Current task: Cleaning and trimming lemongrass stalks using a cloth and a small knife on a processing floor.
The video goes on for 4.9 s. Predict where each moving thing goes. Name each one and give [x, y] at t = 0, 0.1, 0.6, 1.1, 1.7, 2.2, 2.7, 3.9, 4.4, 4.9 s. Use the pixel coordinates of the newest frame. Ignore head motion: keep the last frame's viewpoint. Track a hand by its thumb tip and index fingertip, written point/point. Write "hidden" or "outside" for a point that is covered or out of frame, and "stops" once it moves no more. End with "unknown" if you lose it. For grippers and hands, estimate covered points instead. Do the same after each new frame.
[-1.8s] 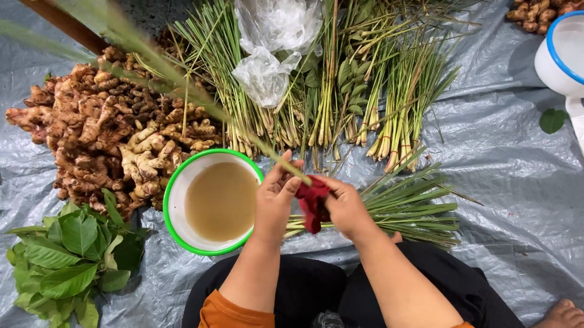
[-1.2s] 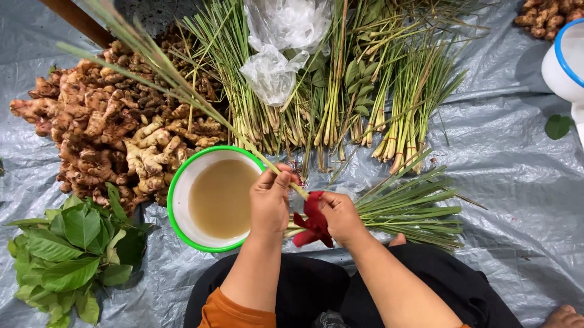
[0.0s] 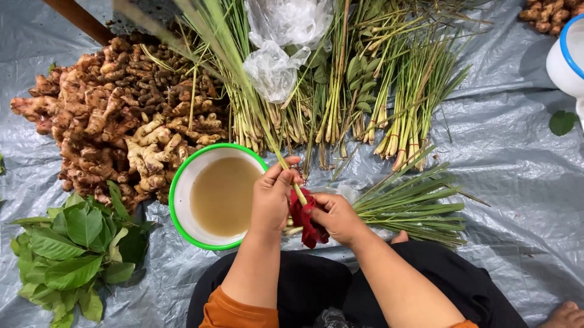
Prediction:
red cloth: [308, 219] [313, 221] [308, 225] [305, 218] [315, 219] [314, 216] [316, 222] [309, 230] [321, 237] [307, 216]
long leafy lemongrass stalk: [250, 96] [255, 89] [262, 102] [285, 100] [273, 98] [273, 101] [244, 100] [244, 109] [218, 109] [266, 100]
left hand: [290, 168]/[296, 158] [295, 171]/[301, 162] [284, 167]/[291, 155] [305, 174]/[308, 162] [311, 177]/[310, 168] [311, 178]/[310, 170] [300, 171]/[296, 161] [283, 172]/[286, 162] [266, 167]/[267, 157] [300, 171]/[298, 157]
right hand: [308, 210]/[303, 206] [311, 201]/[306, 209] [307, 208]/[308, 217] [310, 202]/[309, 214] [319, 197]/[312, 208] [308, 206]/[305, 207] [314, 200]/[313, 217] [309, 217]/[306, 219] [316, 220]/[314, 221] [307, 221]/[305, 205]

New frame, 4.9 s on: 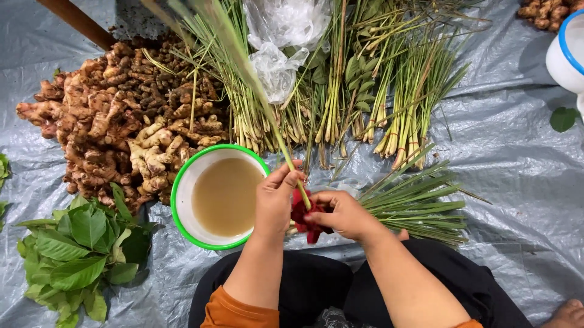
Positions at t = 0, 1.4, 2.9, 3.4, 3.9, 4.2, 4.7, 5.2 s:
red cloth: [306, 217] [352, 178] [405, 164] [330, 190] [392, 178] [319, 183] [324, 192] [306, 226]
long leafy lemongrass stalk: [263, 102] [408, 105] [461, 135] [447, 119] [460, 144] [406, 104] [358, 96] [218, 97]
left hand: [298, 171]/[296, 158] [340, 203]/[339, 194] [329, 202]/[337, 210] [319, 193]/[330, 195] [323, 199]/[334, 203] [326, 199]/[331, 196] [321, 195]/[315, 188] [294, 171]/[293, 165]
right hand: [306, 221]/[304, 205] [358, 163]/[356, 166] [434, 144]/[418, 152] [360, 165]/[354, 169] [410, 156]/[403, 159] [347, 169]/[345, 171] [335, 168]/[325, 178] [304, 198]/[297, 206]

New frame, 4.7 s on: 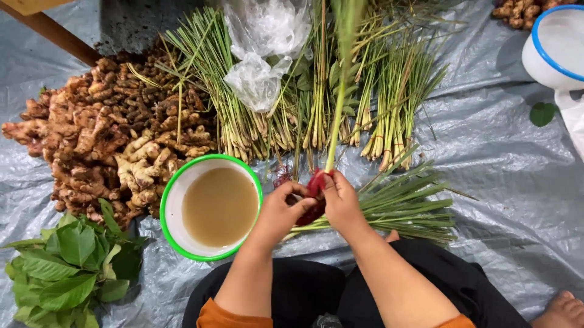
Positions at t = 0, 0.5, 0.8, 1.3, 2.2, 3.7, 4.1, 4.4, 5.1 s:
red cloth: [313, 196] [296, 230] [298, 216] [323, 172] [337, 170] [328, 178] [357, 178] [342, 180] [334, 184]
long leafy lemongrass stalk: [340, 100] [203, 108] [172, 123] [281, 106] [380, 109] [404, 127] [409, 127] [403, 121] [351, 130]
left hand: [311, 199]/[304, 192] [282, 177]/[281, 171] [273, 178]/[271, 171] [302, 189]/[299, 180] [326, 203]/[319, 190] [327, 220]/[327, 211] [333, 221]/[334, 212] [331, 224]/[335, 221] [328, 218]/[333, 210]
right hand: [322, 172]/[313, 182] [293, 203]/[286, 211] [294, 201]/[294, 212] [359, 165]/[344, 160] [341, 176]/[341, 156] [355, 162]/[356, 164] [370, 155]/[362, 165] [368, 161]/[366, 167] [338, 174]/[338, 172]

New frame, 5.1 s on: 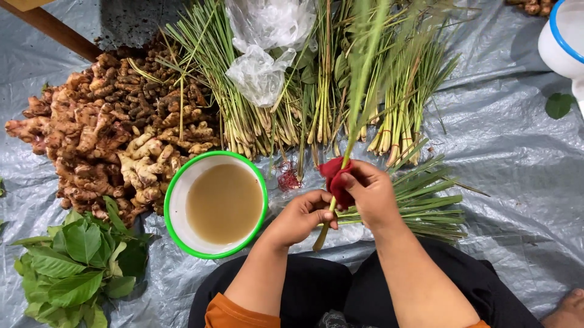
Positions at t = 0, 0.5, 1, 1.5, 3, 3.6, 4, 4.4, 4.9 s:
red cloth: [338, 179] [373, 175] [403, 152] [304, 228] [568, 207] [417, 156] [383, 163] [366, 164] [344, 175]
long leafy lemongrass stalk: [356, 123] [413, 120] [321, 115] [176, 120] [378, 209] [377, 217] [377, 217] hidden hidden
left hand: [332, 214]/[337, 205] [340, 224]/[346, 220] [322, 199]/[323, 191] [300, 185]/[296, 179] [311, 218]/[317, 215] [322, 224]/[320, 211] [320, 228]/[317, 219] [342, 192]/[328, 174] [343, 191]/[334, 190]
right hand: [342, 169]/[342, 167] [392, 148]/[381, 159] [432, 144]/[416, 132] [309, 185]/[303, 202] outside [450, 141]/[434, 131] [401, 151]/[386, 147] [377, 155]/[365, 149] [354, 164]/[348, 163]

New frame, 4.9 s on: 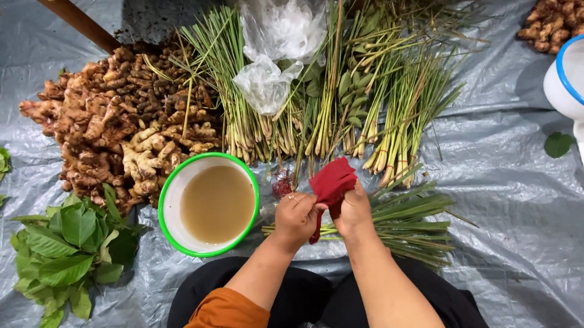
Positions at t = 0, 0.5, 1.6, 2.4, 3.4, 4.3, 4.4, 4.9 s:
red cloth: [331, 185] [376, 156] [395, 162] [317, 196] [295, 210] [296, 229] [302, 210] [314, 202]
lemongrass stalk with a dry brown leaf: hidden [328, 106] [331, 94] [346, 86] [221, 87] [215, 103] [213, 104] [261, 107]
left hand: [327, 201]/[320, 199] [318, 175]/[317, 171] [306, 154]/[310, 153] [314, 193]/[297, 175] [293, 176]/[293, 174] [289, 176]/[292, 174] [289, 177]/[292, 175] [303, 180]/[305, 165]
right hand: [343, 176]/[338, 175] [365, 168]/[390, 148] [438, 154]/[417, 144] [310, 190]/[314, 180] [304, 198]/[300, 212] [308, 201]/[294, 204] [312, 205]/[296, 199] [320, 186]/[306, 193]

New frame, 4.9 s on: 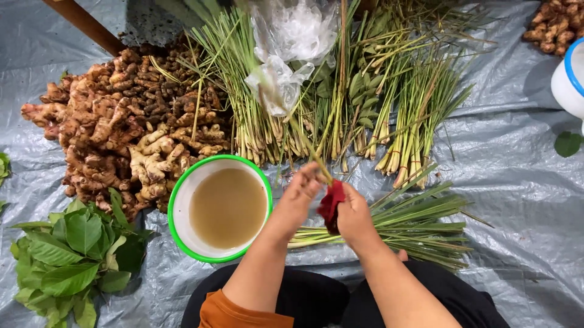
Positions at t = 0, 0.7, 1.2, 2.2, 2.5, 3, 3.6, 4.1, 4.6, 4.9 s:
red cloth: [331, 204] [335, 199] [323, 212] [325, 215] [341, 195] [332, 195] [339, 182] [353, 189] [372, 178] [331, 200]
lemongrass stalk with a dry brown leaf: [283, 109] [323, 94] [256, 102] [329, 106] [377, 101] [379, 93] [378, 98] [430, 110] [430, 132] [367, 102]
left hand: [320, 182]/[320, 167] [315, 191]/[324, 173] [317, 183]/[316, 176] [323, 185]/[318, 178] [333, 197]/[332, 191] [336, 199]/[333, 192] [333, 203]/[332, 201] [334, 202]/[343, 214] [346, 209]/[348, 223] [329, 201]/[340, 210]
right hand: [337, 188]/[323, 195] [344, 181]/[327, 182] [333, 190]/[314, 191] [321, 200]/[320, 189] [356, 176]/[346, 183] [339, 185]/[337, 184] [334, 191]/[335, 187] [357, 175]/[354, 181] [392, 161]/[387, 163] [329, 196]/[326, 188]

